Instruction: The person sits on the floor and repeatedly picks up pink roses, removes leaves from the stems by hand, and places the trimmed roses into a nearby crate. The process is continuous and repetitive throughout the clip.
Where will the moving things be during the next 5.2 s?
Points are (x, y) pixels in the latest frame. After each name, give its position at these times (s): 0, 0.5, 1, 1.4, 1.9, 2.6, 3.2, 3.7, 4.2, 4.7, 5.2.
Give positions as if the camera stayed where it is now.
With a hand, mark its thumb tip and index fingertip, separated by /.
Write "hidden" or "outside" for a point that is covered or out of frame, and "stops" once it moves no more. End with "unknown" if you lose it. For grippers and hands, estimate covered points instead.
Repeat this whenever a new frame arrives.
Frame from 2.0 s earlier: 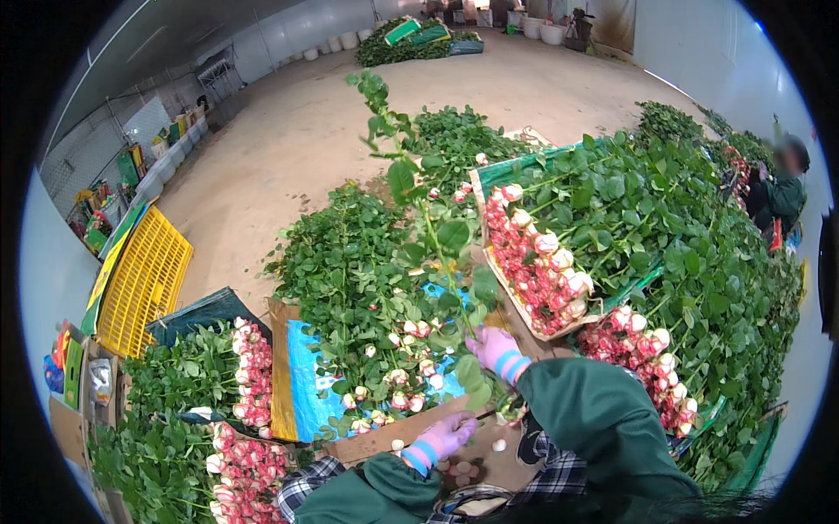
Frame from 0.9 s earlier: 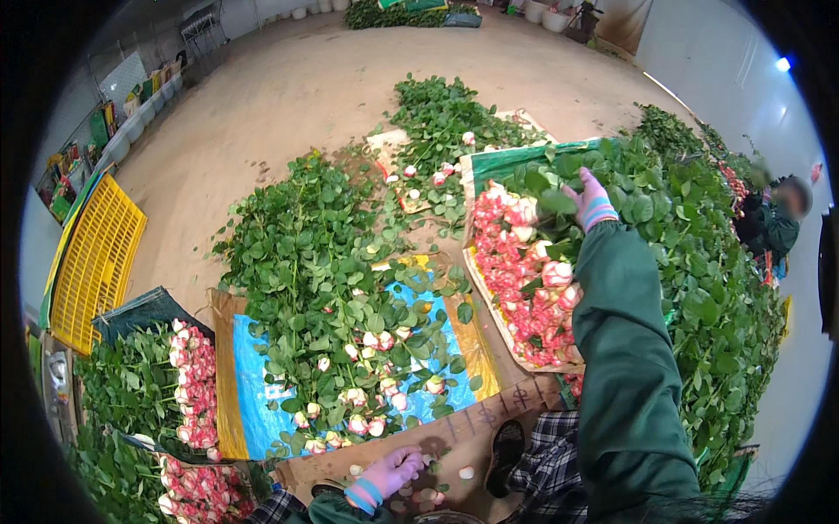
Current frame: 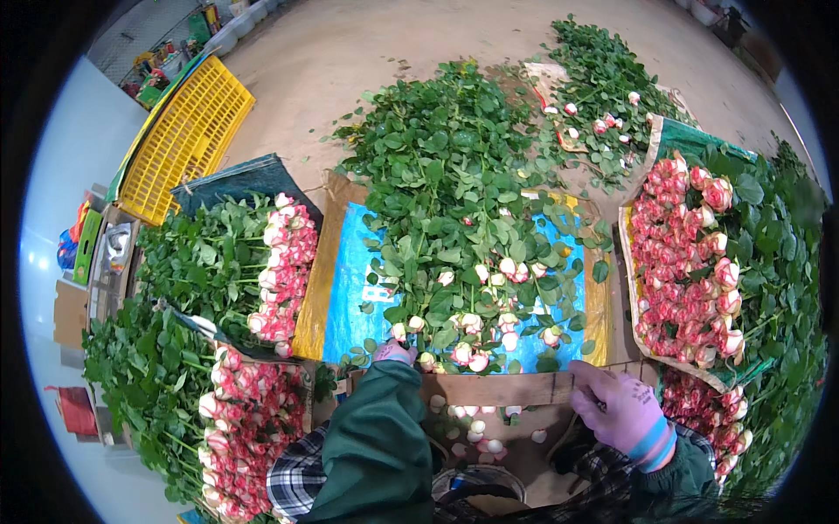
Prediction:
pink and white rose with leafy stem: (409, 255) (399, 258) (433, 263) (482, 304) (560, 310) (544, 316) (565, 325) (568, 309) (543, 328) (473, 253) (462, 364)
left hand: (418, 347)/(399, 338) (381, 331)/(385, 334) (379, 308)/(409, 310) (510, 409)/(516, 404) (455, 367)/(425, 355) (537, 461)/(532, 411) (540, 475)/(597, 440) (582, 475)/(613, 429) (553, 490)/(583, 472) (537, 494)/(575, 467) (530, 490)/(564, 471)
right hand: (582, 394)/(583, 363) (546, 388)/(547, 363) (530, 403)/(532, 375) (499, 364)/(490, 355) (554, 367)/(540, 369) (552, 346)/(518, 362) (571, 367)/(546, 354) (573, 395)/(548, 348) (548, 370)/(539, 372) (595, 382)/(597, 365) (630, 394)/(616, 384)

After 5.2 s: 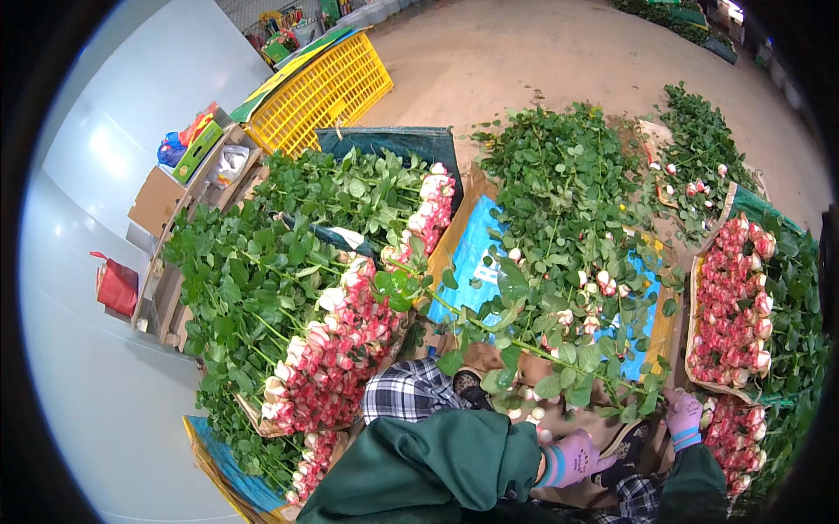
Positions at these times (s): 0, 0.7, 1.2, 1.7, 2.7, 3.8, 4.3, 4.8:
pink and white rose with leafy stem: (540, 351) (546, 392) (558, 408) (565, 385) hidden hidden hidden hidden
pink and white rose with leafy stem: hidden hidden hidden hidden hidden hidden (615, 249) (568, 262)
left hand: (579, 467)/(610, 456) (573, 465)/(602, 455) (566, 466)/(593, 452) (561, 471)/(590, 449) (522, 437)/(536, 411) (540, 416)/(542, 394) (520, 341)/(501, 337) (500, 329)/(489, 325)
right hand: (672, 407)/(664, 394) (629, 412)/(625, 405) (605, 421)/(606, 424) (601, 403)/(599, 402) unknown

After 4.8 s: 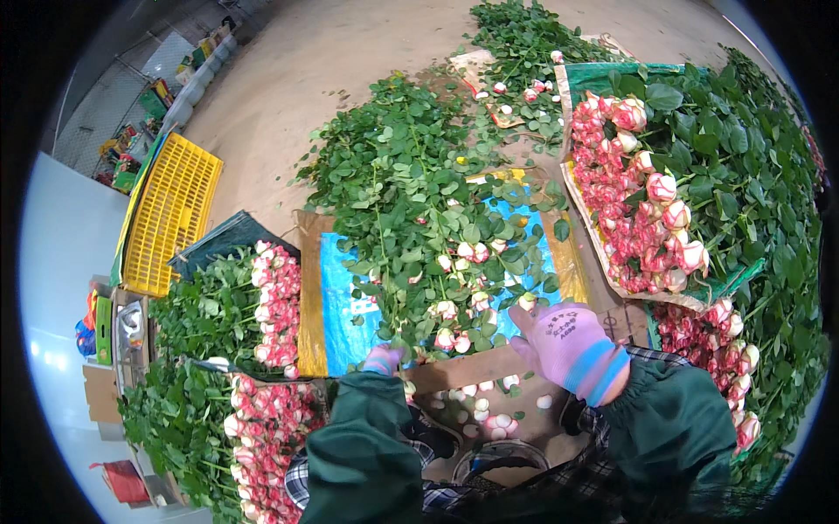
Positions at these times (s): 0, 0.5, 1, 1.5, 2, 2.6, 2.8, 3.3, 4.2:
pink and white rose with leafy stem: (391, 288) (441, 344) (494, 276) (504, 249) (469, 271) (455, 281) (437, 275) (449, 343) (482, 383)
left hand: (416, 340)/(407, 339) (450, 367)/(472, 356) (456, 381)/(506, 384) (456, 355)/(473, 327) (514, 393)/(478, 341) (537, 441)/(558, 406) (536, 441)/(557, 405) (534, 441)/(554, 410) (524, 448)/(548, 417)
right hand: (531, 337)/(538, 313) (459, 343)/(459, 358) (478, 283)/(476, 313) (500, 276)/(484, 276) (476, 289)/(447, 279) (528, 337)/(542, 331) (567, 328)/(573, 321) (594, 335)/(589, 323) (559, 373)/(559, 369)

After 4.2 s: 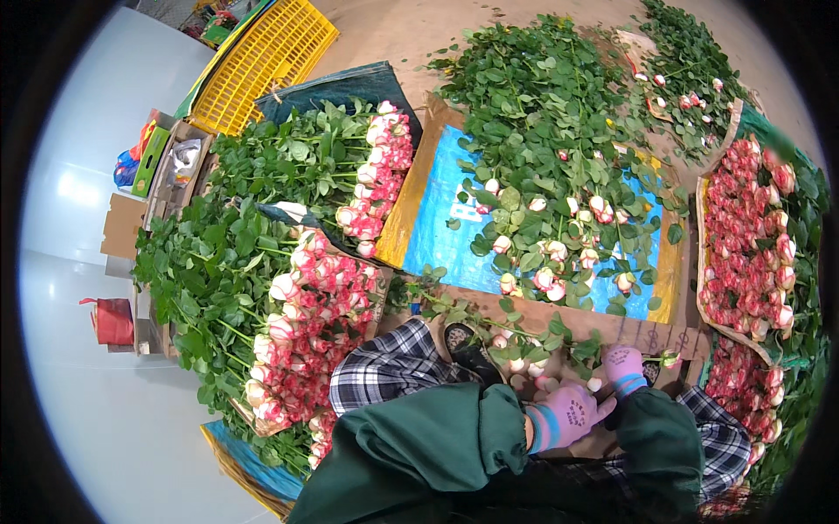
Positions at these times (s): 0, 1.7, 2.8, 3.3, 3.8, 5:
pink and white rose with leafy stem: (551, 341) (178, 268) hidden hidden hidden hidden
pink and white rose with leafy stem: hidden hidden (579, 135) (574, 134) (582, 127) (672, 264)
left hand: (579, 422)/(609, 398) (283, 290)/(284, 287) (560, 221)/(540, 211) (564, 200)/(555, 194) (561, 170)/(561, 172) (637, 354)/(635, 384)
right hand: (609, 360)/(609, 355) (469, 443)/(450, 385) (615, 367)/(617, 340) (641, 356)/(642, 328) (623, 358)/(620, 337) (652, 278)/(608, 266)

